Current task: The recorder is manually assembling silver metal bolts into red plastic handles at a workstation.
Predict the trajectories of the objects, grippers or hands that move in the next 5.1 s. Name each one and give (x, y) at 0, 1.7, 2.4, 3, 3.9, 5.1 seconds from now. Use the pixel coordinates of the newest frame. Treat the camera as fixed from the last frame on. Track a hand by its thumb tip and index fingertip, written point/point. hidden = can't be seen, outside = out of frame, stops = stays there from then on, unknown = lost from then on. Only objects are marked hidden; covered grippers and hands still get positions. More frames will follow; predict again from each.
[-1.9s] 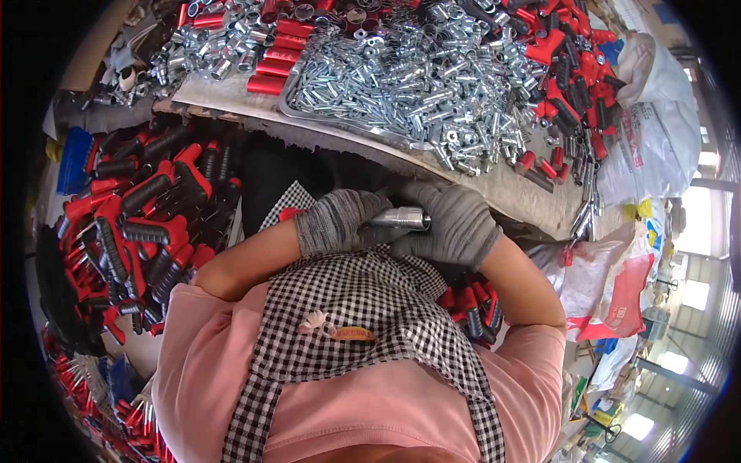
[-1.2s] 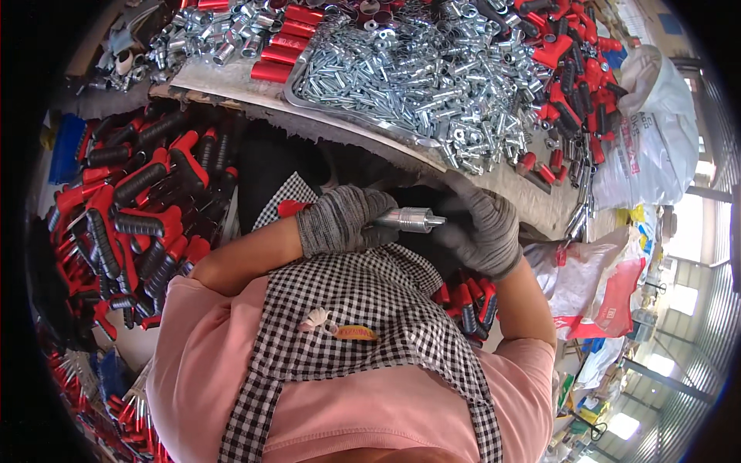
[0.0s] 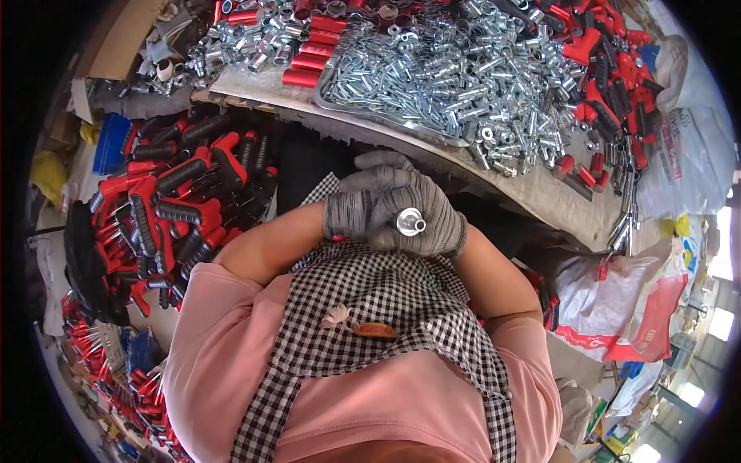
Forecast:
red and black handled tool with silver tip: (396, 225) (439, 218) (414, 229) (414, 230) (415, 233) (449, 374)
left hand: (411, 215)/(422, 184) (411, 183)/(422, 179) (418, 186)/(431, 194) (395, 218)/(403, 210) (411, 209)/(412, 202) (461, 273)/(462, 262)
right hand: (373, 250)/(361, 211) (456, 230)/(447, 224) (412, 197)/(415, 184) (388, 182)/(394, 163) (431, 249)/(421, 229) (457, 399)/(468, 386)

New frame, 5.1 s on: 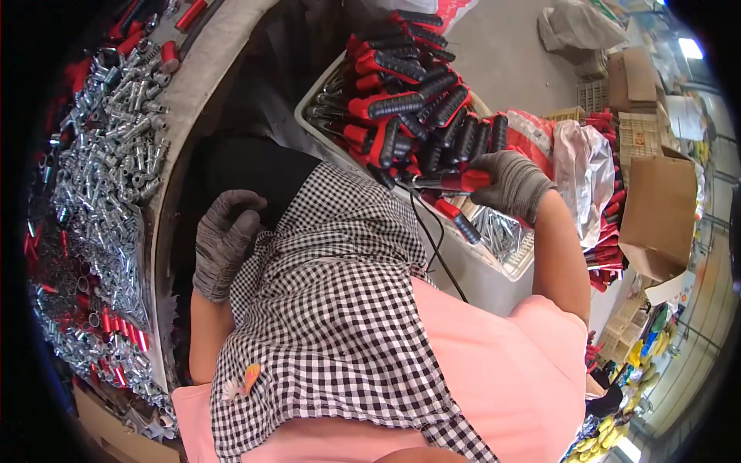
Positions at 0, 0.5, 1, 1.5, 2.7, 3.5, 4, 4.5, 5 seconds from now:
red and black handled tool with silver tip: (456, 182) (480, 165) hidden hidden hidden (511, 169) stops
left hand: (256, 215)/(256, 200) (270, 213)/(268, 202) (249, 206)/(245, 194) (160, 277)/(157, 270) (181, 227)/(177, 227) (276, 154)/(277, 147) (276, 155)/(275, 149) (293, 157)/(294, 147) (306, 170)/(307, 160)
right hand: (483, 195)/(475, 169) (424, 168)/(426, 147) (377, 158)/(378, 143) (100, 110)/(99, 102) (231, 87)/(218, 84) (486, 229)/(503, 230) (478, 227)/(512, 213) (476, 229)/(505, 210) (476, 225)/(504, 210)

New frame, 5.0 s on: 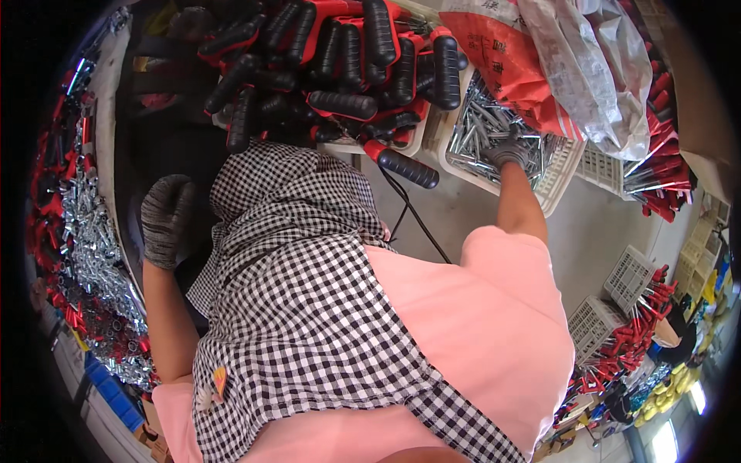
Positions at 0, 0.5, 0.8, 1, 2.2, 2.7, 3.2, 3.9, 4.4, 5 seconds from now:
bunch of long silver bolts: hidden (493, 133) (495, 137) (496, 132) (540, 151) (573, 130) (61, 201) (61, 251) hidden hidden
left hand: (187, 192)/(185, 182) (190, 188)/(189, 180) (188, 196)/(185, 184) (187, 195)/(185, 184) (184, 195)/(182, 189) (176, 199)/(176, 192) (115, 266)/(110, 270) (137, 271)/(126, 272) (121, 271)/(116, 269) (119, 273)/(116, 274)
right hand: (482, 152)/(517, 125) (475, 151)/(516, 128) (474, 150)/(516, 123) (474, 149)/(511, 123) (520, 168)/(537, 136) (566, 150)/(579, 116) (83, 177)/(67, 169) (91, 257)/(79, 251) (485, 150)/(497, 145) (452, 126)/(497, 119)

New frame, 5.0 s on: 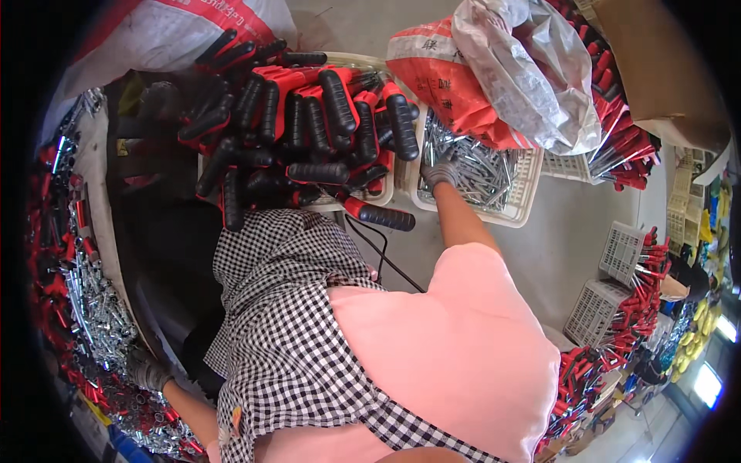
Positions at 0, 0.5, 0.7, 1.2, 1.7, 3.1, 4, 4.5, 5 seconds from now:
bunch of long silver bolts: hidden (438, 154) (438, 156) (440, 154) (428, 154) (446, 105) (76, 287) (82, 297) (81, 330)
left hand: (134, 349)/(131, 350) (135, 347)/(133, 349) (133, 348)/(132, 349) (134, 344)/(134, 347) (131, 353)/(129, 355) (131, 400)/(112, 354) (138, 458)/(133, 451) (142, 442)/(142, 438) (128, 388)/(126, 388)
right hand: (418, 164)/(458, 147) (424, 175)/(455, 148) (424, 170)/(460, 148) (421, 166)/(450, 156) (417, 163)/(416, 167) (305, 93)/(289, 81) (83, 278)/(71, 290) (76, 289)/(73, 289) (94, 354)/(98, 346)

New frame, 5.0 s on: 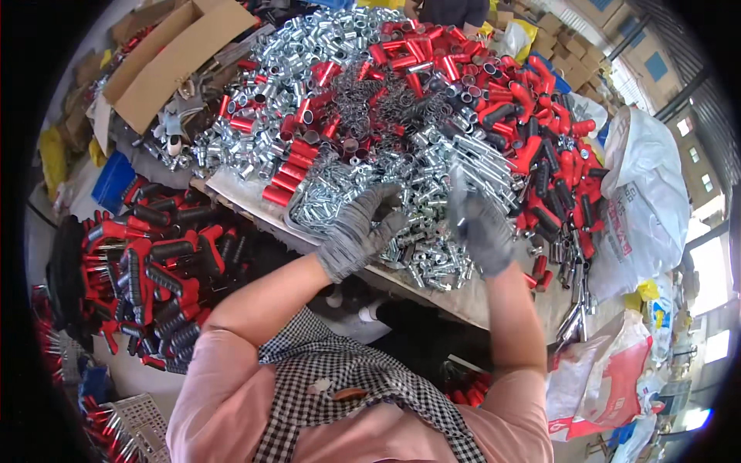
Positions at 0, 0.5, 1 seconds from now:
single long silver bolt: (459, 197) (397, 280) (360, 273)
left hand: (405, 225)/(402, 196) (398, 268)/(405, 253) (363, 264)/(367, 241)
right hand: (467, 197)/(459, 191) (413, 293)/(386, 288) (362, 294)/(353, 281)

